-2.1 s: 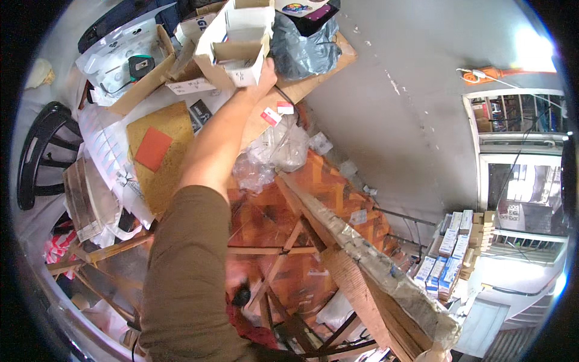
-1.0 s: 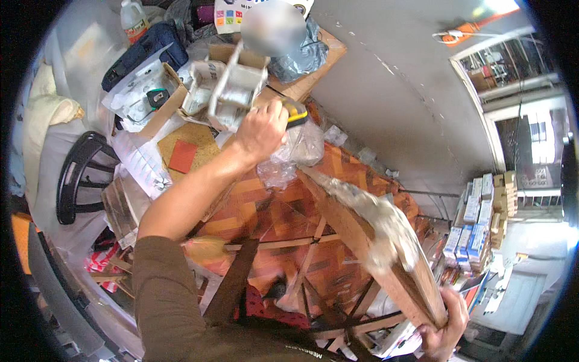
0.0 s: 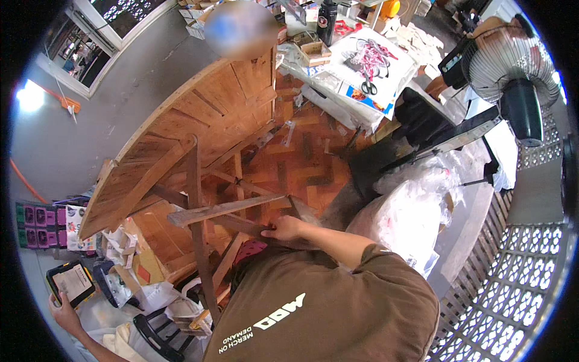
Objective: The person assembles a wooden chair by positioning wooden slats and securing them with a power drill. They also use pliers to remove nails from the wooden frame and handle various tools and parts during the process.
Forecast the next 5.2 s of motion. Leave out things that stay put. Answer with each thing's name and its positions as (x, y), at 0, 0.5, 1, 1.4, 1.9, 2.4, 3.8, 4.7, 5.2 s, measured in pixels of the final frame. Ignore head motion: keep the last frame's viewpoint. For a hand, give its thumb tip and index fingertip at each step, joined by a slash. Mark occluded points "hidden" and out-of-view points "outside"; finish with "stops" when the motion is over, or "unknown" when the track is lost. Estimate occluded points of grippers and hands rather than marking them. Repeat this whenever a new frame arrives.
yellow and black socket set case with clear lid: (71, 283) (117, 315) (202, 345) (292, 350) (297, 338) (300, 332) (303, 334) (305, 326) (305, 326)
ratchet screwdriver with black and yellow handle: hidden hidden hidden hidden (302, 334) (311, 326) (296, 331) (295, 331) (294, 325)
wooden folding table with crossed legs: (194, 145) (198, 137) (197, 146) (186, 187) stops
right hand: (262, 234)/(272, 228) (268, 228)/(281, 219) (279, 213)/(286, 204) (273, 215)/(269, 208) (300, 313)/(302, 309) (305, 324)/(293, 321) (317, 330)/(296, 321) (298, 335)/(293, 323) (302, 326)/(293, 316)

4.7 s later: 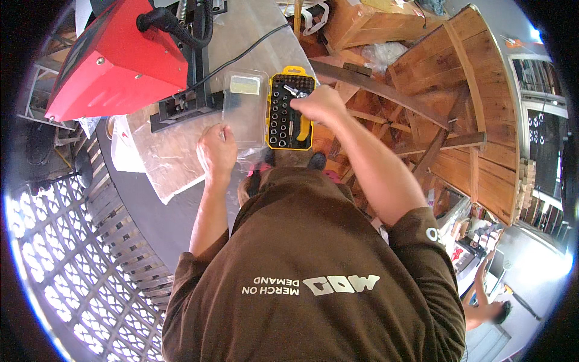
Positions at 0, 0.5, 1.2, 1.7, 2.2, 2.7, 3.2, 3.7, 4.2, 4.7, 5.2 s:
ratchet screwdriver with black and yellow handle: (300, 105) (308, 108) (317, 113) (334, 103) (408, 159) (418, 171) (418, 156) (425, 164) (419, 155) (423, 176) hidden
small silver bolt: (452, 119) (452, 119) (452, 119) (452, 119) (452, 119) (452, 119) (467, 109) (251, 91) (265, 79) hidden hidden
left hand: (227, 127)/(223, 125) (252, 119)/(251, 105) (261, 115)/(264, 101) (267, 103)/(270, 87) (258, 101)/(260, 85) (368, 76)/(367, 67) (463, 105)/(459, 101) (250, 102)/(243, 99) (259, 77)/(251, 73) (376, 17)/(374, 16) (392, 8)/(391, 7)
right hand: (297, 106)/(309, 108) (307, 118)/(319, 113) (320, 122)/(322, 115) (322, 112)/(331, 116) (402, 157)/(401, 154) (415, 167)/(417, 169) (414, 153)/(417, 156) (418, 160)/(419, 160) (415, 155)/(418, 150) (417, 176)/(420, 170) (423, 179)/(421, 185)

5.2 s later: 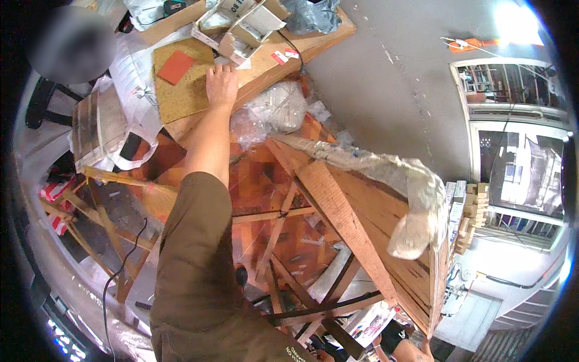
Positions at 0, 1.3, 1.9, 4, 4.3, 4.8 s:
ratchet screwdriver with black and yellow handle: hidden outside outside (312, 328) (309, 326) (311, 336)
wooden folding table with crossed legs: (362, 226) (362, 226) (362, 226) (349, 227) (339, 226) (337, 226)
left hand: (231, 75)/(229, 71) outside outside (262, 298)/(266, 282) (267, 300)/(275, 286) (289, 326)/(294, 317)
right hand: (308, 345)/(311, 340) outside outside (295, 334)/(310, 323) (294, 332)/(305, 323) (304, 334)/(312, 330)

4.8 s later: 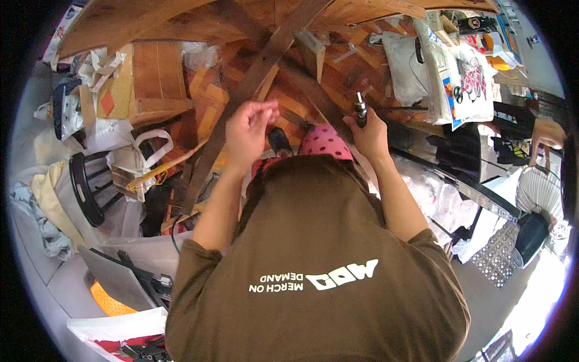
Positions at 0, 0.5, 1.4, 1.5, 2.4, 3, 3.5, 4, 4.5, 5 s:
ratchet screwdriver with black and yellow handle: (361, 115) (341, 134) (325, 133) (326, 129) (297, 78) (299, 76) (300, 79) (301, 80) (309, 81) (319, 100)
wooden folding table with crossed legs: (271, 14) (268, 5) (243, 3) (244, 2) (265, 8) (281, 11) (282, 12) (287, 13) stops
left hand: (270, 110)/(269, 98) (283, 87)/(284, 82) (281, 69)/(283, 62) (281, 69)/(283, 65) (284, 69)/(283, 66) (288, 70)/(288, 67) (286, 68)/(287, 65) (291, 70)/(287, 70) stops
right hand: (346, 117)/(359, 109) (330, 140)/(342, 133) (320, 144)/(326, 132) (320, 141)/(325, 126) (288, 101)/(308, 70) (293, 99)/(305, 68) (294, 98)/(305, 68) (297, 101)/(306, 72) (296, 101)/(310, 70) (312, 115)/(324, 86)

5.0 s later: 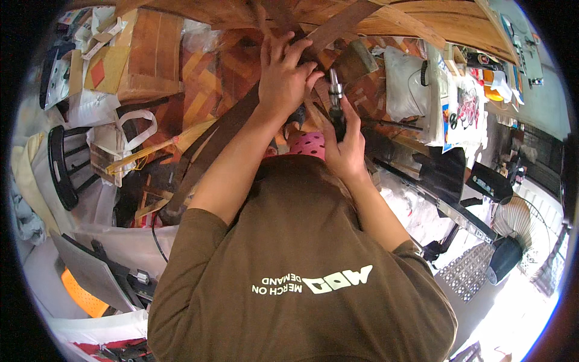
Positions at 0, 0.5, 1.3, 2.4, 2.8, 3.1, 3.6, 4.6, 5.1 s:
ratchet screwdriver with black and yellow handle: (337, 109) (339, 120) (338, 123) (358, 118) (358, 118) (367, 110) (365, 115) (516, 329) (487, 227)
wooden folding table with crossed legs: (312, 11) (298, 6) (290, 4) outside outside outside outside (301, 6) (296, 1)
left hand: (313, 71)/(311, 70) (259, 60)/(258, 60) (289, 75)/(294, 73) (245, 108)/(246, 108) (243, 108)/(241, 109) (251, 96)/(247, 99) (252, 101)/(249, 102) (245, 122)/(246, 124) (245, 122)/(243, 124)
right hand: (327, 122)/(345, 96) (332, 134)/(345, 113) (332, 135)/(345, 115) (341, 124)/(358, 122) (343, 122)/(354, 121) (353, 114)/(361, 113) (352, 120)/(361, 119) (495, 360)/(486, 351) (467, 254)/(457, 230)

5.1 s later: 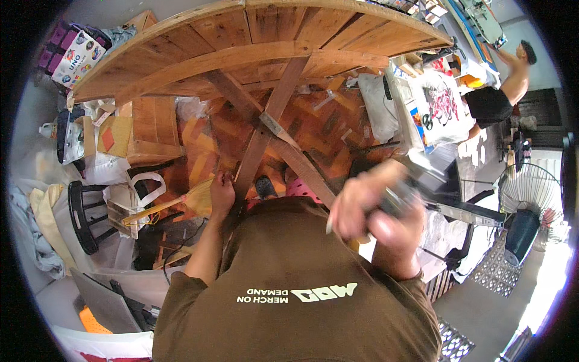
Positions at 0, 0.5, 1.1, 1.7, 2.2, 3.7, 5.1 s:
ratchet screwdriver with black and yellow handle: (401, 193) (361, 200) (375, 228) (299, 230) (252, 257) (269, 239) (227, 291)
wooden folding table with crossed legs: (258, 59) (300, 74) (213, 212) stops
left hand: (229, 173)/(229, 175) (201, 183)/(201, 183) (185, 237)/(180, 234) (221, 304)/(217, 304) (223, 317)/(220, 316) (219, 319)/(216, 318) (249, 315)/(245, 315)
right hand: (378, 227)/(364, 207) (355, 208)/(361, 201) (369, 232)/(372, 225) (297, 241)/(299, 229) (257, 269)/(257, 259) (268, 249)/(271, 243) (224, 301)/(216, 295)

